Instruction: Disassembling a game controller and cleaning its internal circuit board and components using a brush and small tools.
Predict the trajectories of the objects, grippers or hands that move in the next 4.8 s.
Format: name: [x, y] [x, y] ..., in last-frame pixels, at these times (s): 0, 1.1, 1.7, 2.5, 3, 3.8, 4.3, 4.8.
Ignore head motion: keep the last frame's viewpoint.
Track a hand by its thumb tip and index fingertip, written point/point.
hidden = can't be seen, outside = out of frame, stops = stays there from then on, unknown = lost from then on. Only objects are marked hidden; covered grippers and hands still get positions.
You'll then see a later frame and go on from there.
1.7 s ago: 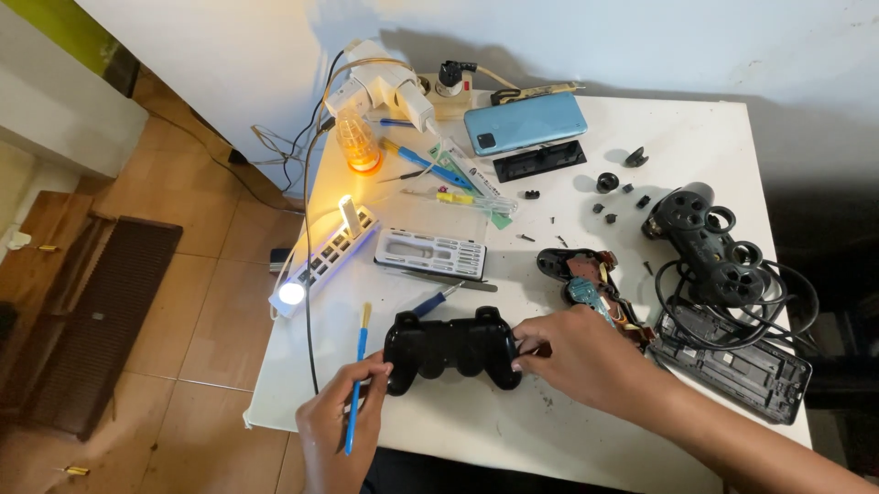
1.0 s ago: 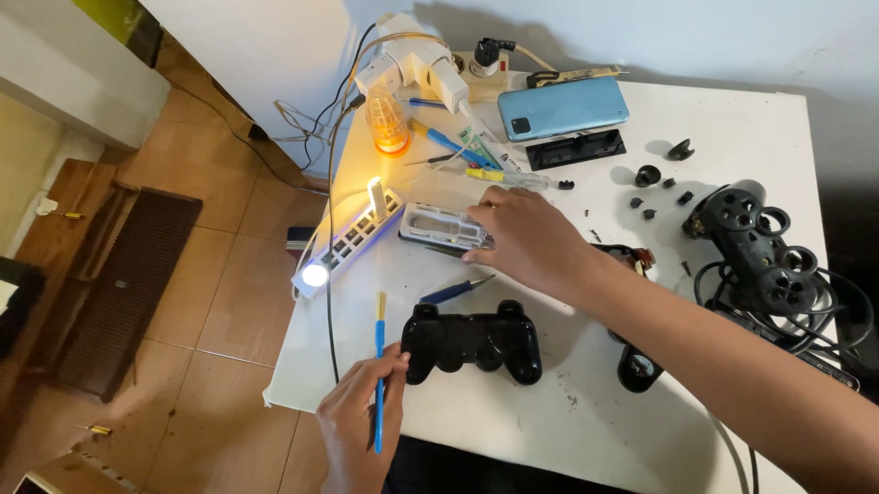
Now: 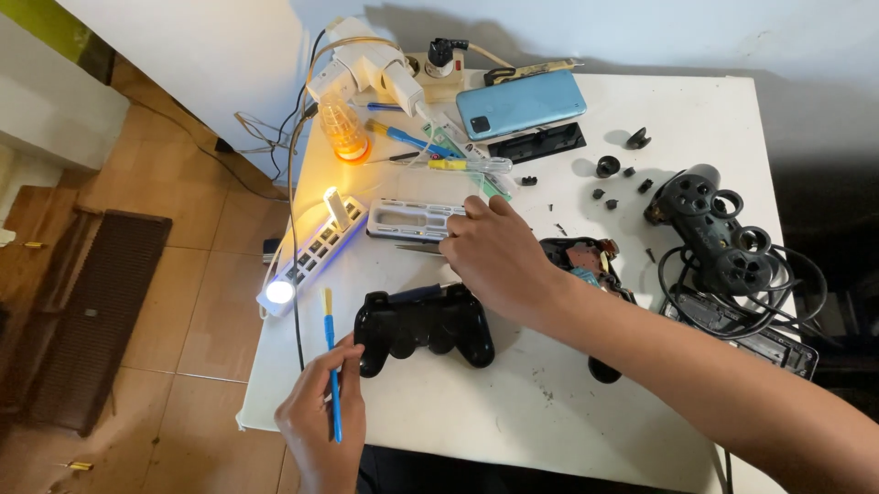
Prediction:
black controller back shell: [423, 324] [430, 320] [504, 300] stops
blue-handled brush: [332, 365] [336, 356] [492, 418] [583, 391] stops
metal tweezers: [429, 248] [502, 230] [568, 451] [625, 372] [605, 222] [523, 267] [583, 194] [549, 200]
open controller half with circuit board: [588, 281] [588, 281] [588, 281] [588, 281] [588, 281] [576, 291] [574, 261] [557, 274]
left hand: [361, 359]/[358, 350] [379, 352]/[363, 343] [507, 453]/[514, 434] [574, 472]/outside [583, 234]/[601, 213] [527, 284]/[508, 275] [560, 207]/[572, 178] [543, 211]/[543, 217]
right hand: [471, 254]/[468, 264] [510, 241]/[509, 236] [573, 473]/[578, 458] [621, 379]/[622, 327] [584, 356]/[633, 262] [640, 365]/[629, 351] [582, 282]/[580, 266] [569, 303]/[566, 243]

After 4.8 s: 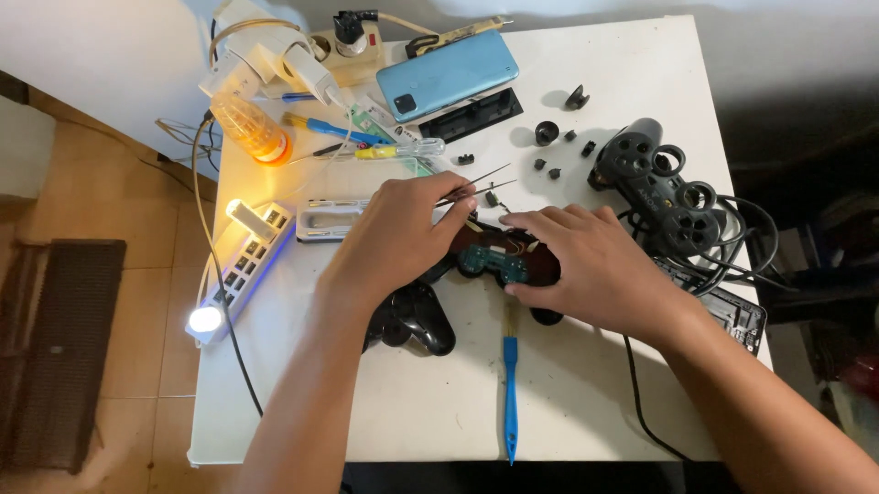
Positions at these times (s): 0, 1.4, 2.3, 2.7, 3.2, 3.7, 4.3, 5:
blue-handled brush: [510, 384] [510, 384] [510, 384] [510, 384] [513, 377] [468, 348] [473, 322] [461, 335]
metal tweezers: [470, 188] [481, 243] [565, 342] [543, 370] [535, 422] [483, 397] [454, 382] hidden
open controller half with circuit board: [500, 261] [498, 256] [495, 261] [503, 266] [503, 275] [505, 277] [543, 329] [535, 235]
left hand: [467, 200]/[473, 204] [461, 264]/[480, 236] [529, 332]/[525, 340] [495, 362]/[519, 356] [552, 442]/[524, 412] [469, 399]/[471, 380] [461, 368]/[457, 348] [539, 299]/[508, 246]
right hand: [514, 292]/[506, 227] [510, 288]/[518, 255] [674, 467]/[677, 463] [701, 468]/[704, 456] [663, 420]/[691, 410] [549, 357]/[535, 348] [627, 407]/[611, 382] [552, 370]/[525, 342]

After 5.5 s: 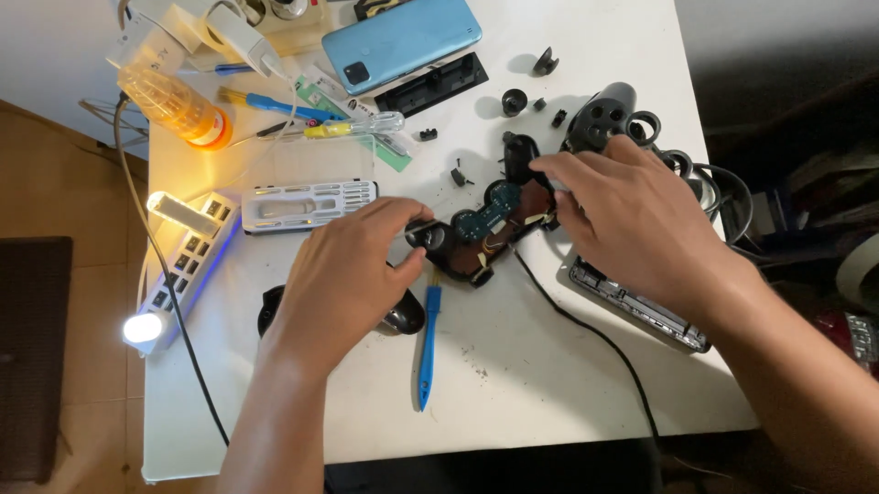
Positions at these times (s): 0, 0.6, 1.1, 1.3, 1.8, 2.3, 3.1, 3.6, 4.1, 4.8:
metal tweezers: hidden [416, 187] [425, 190] [423, 193] [400, 182] [472, 270] [464, 274] [416, 255] [301, 177] [363, 176]
open controller half with circuit board: [488, 222] [492, 238] [483, 237] [481, 236] [492, 235] [494, 232] [494, 231] [486, 234] [492, 253] [477, 251]
left hand: [416, 252]/[430, 220] [413, 205]/[415, 184] [411, 211]/[421, 194] [411, 209]/[420, 193] [413, 214]/[399, 208] [451, 277]/[439, 292] [444, 279]/[442, 290] [434, 255]/[447, 250] [325, 182]/[331, 198] [361, 197]/[362, 192]
right hand: [562, 197]/[538, 162] [525, 247]/[518, 213] [506, 247]/[504, 229] [504, 245]/[500, 226] [545, 242]/[542, 203] [556, 278]/[546, 250] [552, 267]/[546, 254] [548, 300]/[523, 192] [554, 311]/[534, 224] [450, 187]/[448, 171]

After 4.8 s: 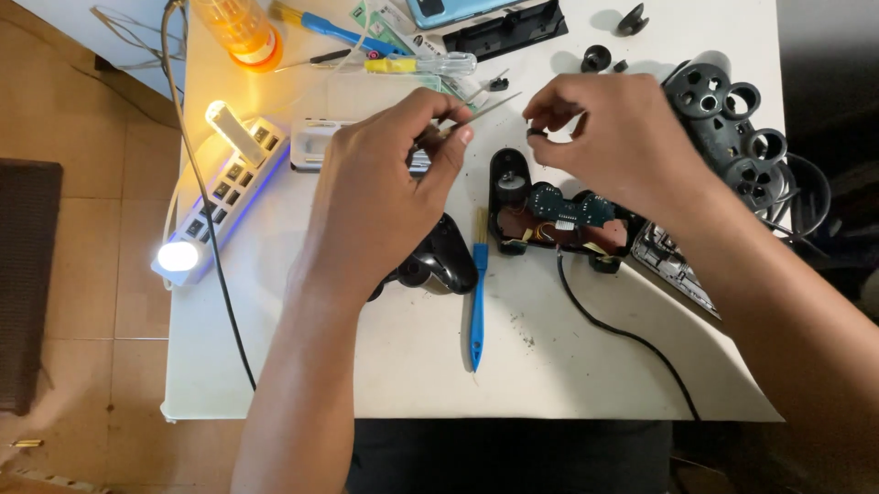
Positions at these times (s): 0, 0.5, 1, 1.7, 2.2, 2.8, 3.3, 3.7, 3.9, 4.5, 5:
metal tweezers: [470, 110] [511, 165] [525, 268] [536, 264] [524, 183] [508, 178] [484, 155] [488, 159] [490, 160] [506, 179] [524, 154]
small black shoulder button: [536, 134] [584, 285] [574, 298] [570, 295] [520, 263] [511, 251] [504, 242] [503, 234] [501, 235] [504, 226] [502, 226]
left hand: [464, 134]/[464, 130] [514, 191]/[518, 194] [553, 298]/[576, 272] [557, 294]/[575, 273] [532, 207]/[528, 209] [495, 187]/[497, 197] [477, 169]/[471, 187] [482, 175]/[479, 188] [483, 177]/[478, 190] [493, 194]/[494, 198] [461, 224]/[471, 195]
right hand: [532, 143]/[531, 125] [593, 292]/[590, 271] [592, 305]/[594, 276] [580, 318]/[593, 279] [527, 271]/[516, 259] [518, 255]/[514, 257] [516, 249]/[505, 255] [517, 239]/[508, 243] [520, 240]/[505, 251] [525, 230]/[513, 230] [555, 260]/[575, 158]

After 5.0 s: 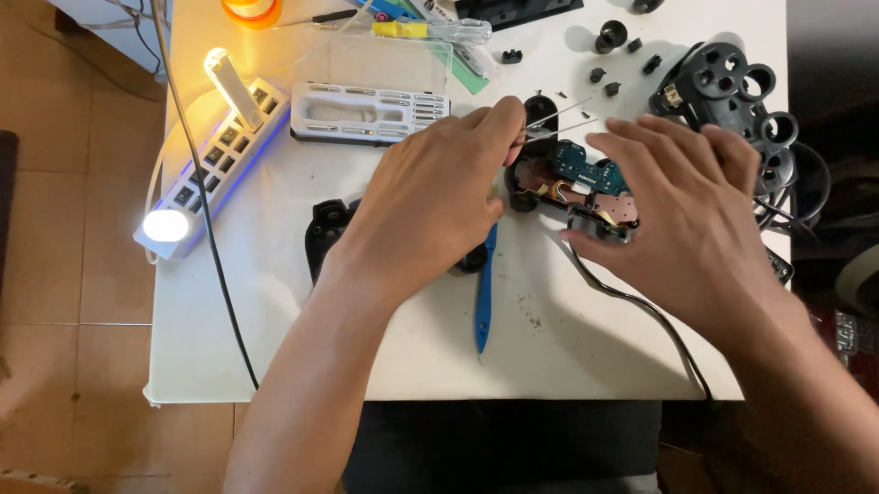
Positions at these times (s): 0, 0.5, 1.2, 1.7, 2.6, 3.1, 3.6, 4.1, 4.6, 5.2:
metal tweezers: [549, 125] [513, 92] [524, 93] [552, 102] [527, 86] [512, 97] [503, 107] [499, 122] [536, 112] [577, 152]
open controller half with circuit board: [580, 181] [577, 171] [609, 155] [592, 170] [605, 173] [613, 176] [608, 179] [611, 191] [606, 193] [601, 195]
left hand: [477, 199]/[493, 167] [460, 164]/[478, 144] [556, 184]/[488, 148] [584, 179]/[519, 153] [564, 169]/[501, 144] [578, 164]/[486, 151] [581, 167]/[487, 159] [580, 160]/[500, 166] [529, 165]/[516, 149] [509, 189]/[540, 161]
right hand: [569, 240]/[595, 135] [567, 214]/[580, 143] [623, 201]/[611, 127] [593, 186]/[572, 149] [657, 249]/[599, 125] [649, 275]/[606, 119] [651, 278]/[598, 122] [656, 285]/[599, 134] [650, 282]/[596, 142] [644, 273]/[596, 132]

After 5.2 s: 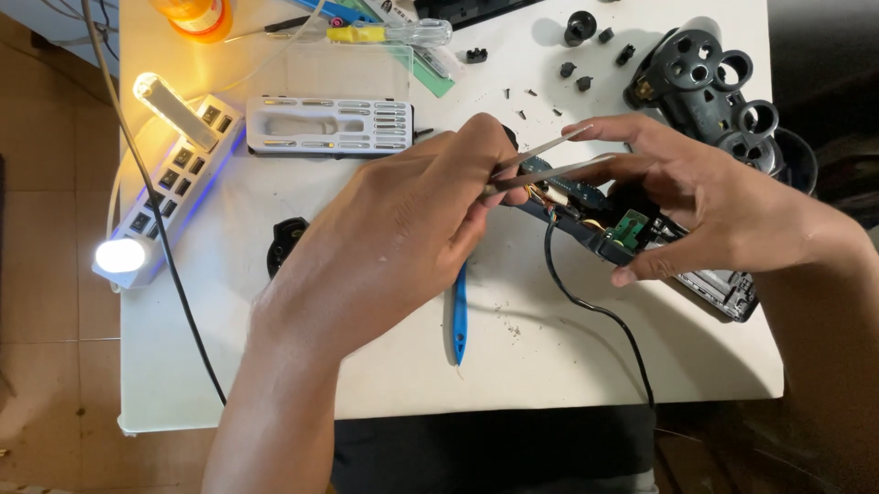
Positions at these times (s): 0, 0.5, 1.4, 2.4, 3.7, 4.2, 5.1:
metal tweezers: [533, 165] [514, 135] [508, 163] [502, 156] [449, 96] [458, 101] [509, 135]
open controller half with circuit board: [566, 206] [565, 202] [567, 211] [584, 217] [541, 177] [540, 198] [545, 217]
left hand: [466, 205]/[492, 178] [483, 210]/[474, 162] [478, 198]/[466, 200] [495, 227]/[461, 202] [417, 158]/[416, 140] [443, 146]/[415, 154] [482, 173]/[457, 176]
right hand: [622, 280]/[564, 134] [628, 283]/[571, 135] [633, 296]/[569, 150] [659, 295]/[593, 149] [591, 245]/[541, 142] [595, 275]/[562, 165] [563, 303]/[559, 189]

